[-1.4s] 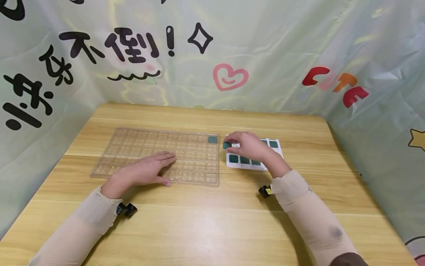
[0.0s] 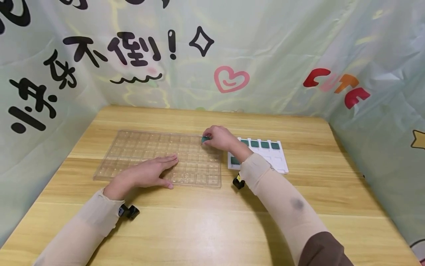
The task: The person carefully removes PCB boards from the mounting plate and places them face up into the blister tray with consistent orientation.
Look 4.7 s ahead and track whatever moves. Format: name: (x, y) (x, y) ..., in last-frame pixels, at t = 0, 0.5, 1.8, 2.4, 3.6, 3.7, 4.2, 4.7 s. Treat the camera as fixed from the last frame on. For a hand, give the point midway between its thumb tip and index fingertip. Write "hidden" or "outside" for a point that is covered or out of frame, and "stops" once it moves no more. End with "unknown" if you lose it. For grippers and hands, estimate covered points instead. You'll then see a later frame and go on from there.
right hand: (206, 141) (205, 141) (215, 141) (228, 144) (249, 156) (250, 156) (256, 158) (258, 160)

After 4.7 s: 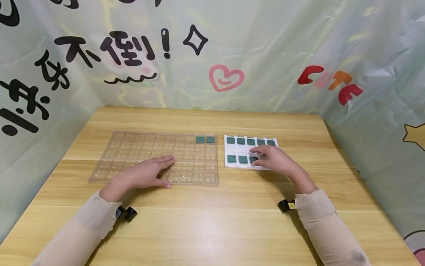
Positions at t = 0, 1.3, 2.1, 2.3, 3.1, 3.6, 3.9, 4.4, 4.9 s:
small green PCB board: (254, 160) (253, 160) (254, 160) (254, 159) (254, 157) (250, 156) (246, 154) (238, 152) (229, 150)
right hand: (254, 158) (255, 161) (255, 161) (255, 161) (256, 159) (251, 157) (248, 156) (239, 154) (229, 151)

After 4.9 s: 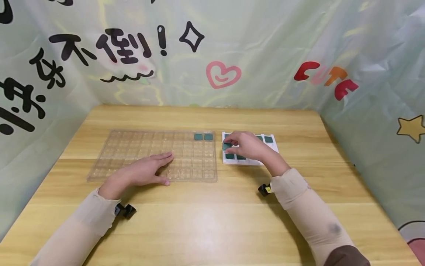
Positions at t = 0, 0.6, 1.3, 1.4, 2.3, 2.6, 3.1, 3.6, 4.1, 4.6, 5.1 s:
small green PCB board: (227, 147) (213, 141) (198, 136) (195, 136) (188, 135) stops
right hand: (227, 148) (214, 142) (199, 138) (197, 138) (189, 137) (189, 137) (189, 137) (196, 136) (204, 134) (213, 137) (219, 141)

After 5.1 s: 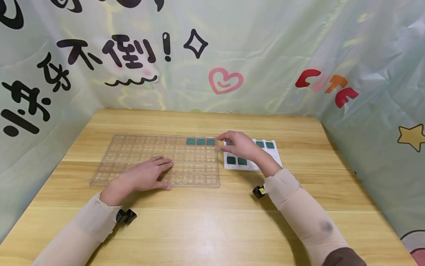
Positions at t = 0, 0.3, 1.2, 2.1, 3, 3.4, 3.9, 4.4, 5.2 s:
small green PCB board: (242, 161) (242, 161) (242, 161) (242, 161) (242, 161) (242, 161) (242, 161) (242, 160) (235, 156)
right hand: (221, 145) (225, 148) (236, 157) (243, 160) (243, 162) (243, 163) (243, 163) (243, 162) (236, 157)

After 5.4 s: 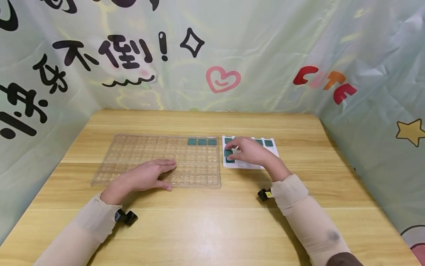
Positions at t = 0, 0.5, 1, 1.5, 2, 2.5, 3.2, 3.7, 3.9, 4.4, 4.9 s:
small green PCB board: (228, 153) (213, 148) (203, 146) (196, 143) (189, 141) (183, 138) stops
right hand: (229, 154) (214, 150) (204, 148) (197, 144) (189, 142) (184, 140) (182, 140) (186, 140) stops

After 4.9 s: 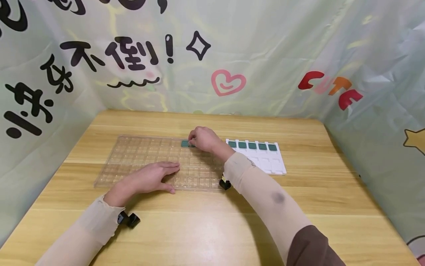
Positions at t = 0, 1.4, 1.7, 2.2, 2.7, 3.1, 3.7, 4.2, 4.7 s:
right hand: (191, 142) (214, 149) (218, 152) (225, 155) (232, 156) (235, 158) (235, 162) stops

